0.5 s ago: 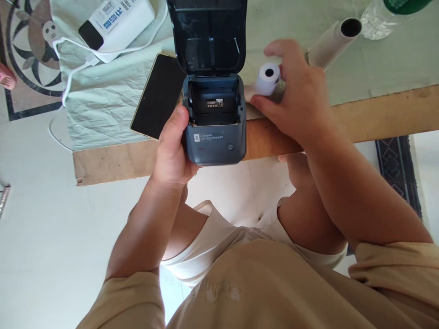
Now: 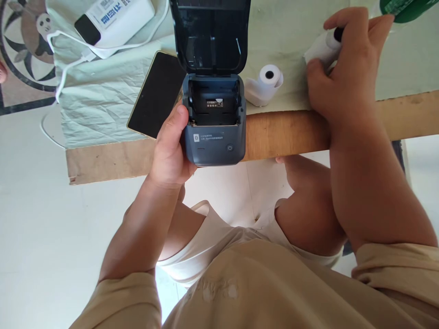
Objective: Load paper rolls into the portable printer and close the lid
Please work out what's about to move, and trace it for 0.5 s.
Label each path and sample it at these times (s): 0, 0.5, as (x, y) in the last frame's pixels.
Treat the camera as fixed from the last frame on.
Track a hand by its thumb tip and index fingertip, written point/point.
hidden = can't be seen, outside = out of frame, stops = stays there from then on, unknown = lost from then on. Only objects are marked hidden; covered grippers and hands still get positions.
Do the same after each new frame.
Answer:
white paper roll with wide black core: (325, 49) (350, 37)
right hand: (316, 76)/(329, 26) (321, 68)/outside

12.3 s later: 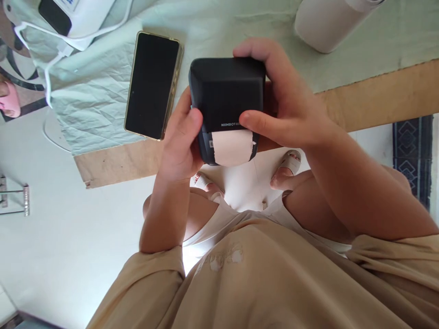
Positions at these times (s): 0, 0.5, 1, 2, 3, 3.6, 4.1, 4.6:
white paper roll with wide black core: (333, 20) (333, 20) hidden hidden hidden outside (251, 73) (233, 93)
white paper roll with narrow core: (232, 147) (228, 153) (230, 112) outside (308, 46) stops
left hand: (192, 97)/(219, 88) (186, 99)/(199, 98) (197, 105)/(213, 81) (200, 99)/(216, 84) (200, 97)/(216, 80) (200, 101)/(215, 88) (200, 98)/(218, 86) (201, 98)/(217, 91)

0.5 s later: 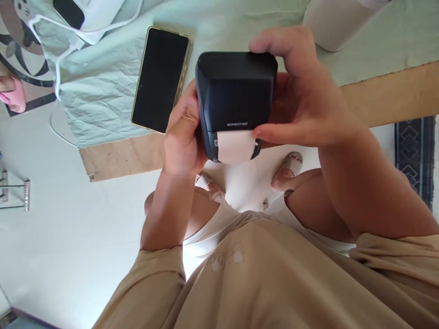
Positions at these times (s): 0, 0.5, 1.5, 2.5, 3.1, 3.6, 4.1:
dark portable label printer: (235, 105) (236, 98) (236, 96) (237, 97) (237, 99) (234, 105) (234, 105)
white paper roll with wide black core: (340, 20) hidden hidden hidden outside (261, 67) (242, 88)
white paper roll with narrow core: (235, 146) (239, 105) outside (319, 40) stops
left hand: (196, 92)/(208, 92) (208, 95)/(223, 75) (212, 90)/(227, 78) (213, 87)/(226, 74) (212, 92)/(225, 81) (212, 89)/(228, 79) (213, 89)/(227, 84)
right hand: (248, 139)/(239, 52) outside/(313, 12) (328, 30)/(341, 9) unknown

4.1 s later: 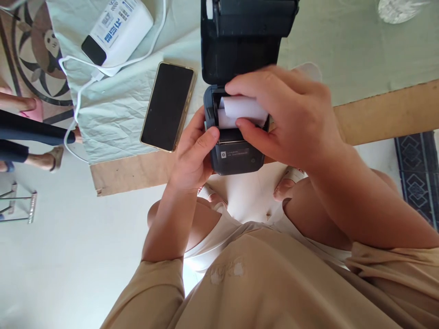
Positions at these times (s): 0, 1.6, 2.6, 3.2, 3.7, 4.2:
white paper roll with wide black core: (241, 112) (239, 135) (240, 162) (241, 161) (238, 160) (238, 131)
left hand: (215, 119)/(228, 112) (237, 149)/(217, 99) (225, 133)/(225, 111) (197, 110)/(223, 114) (192, 109)/(217, 111) (213, 121)/(225, 106)
right hand: (246, 117)/(222, 95) (278, 85)/(270, 17) (244, 141)/(228, 99) (250, 140)/(231, 98) (247, 147)/(231, 90) (255, 113)/(245, 105)

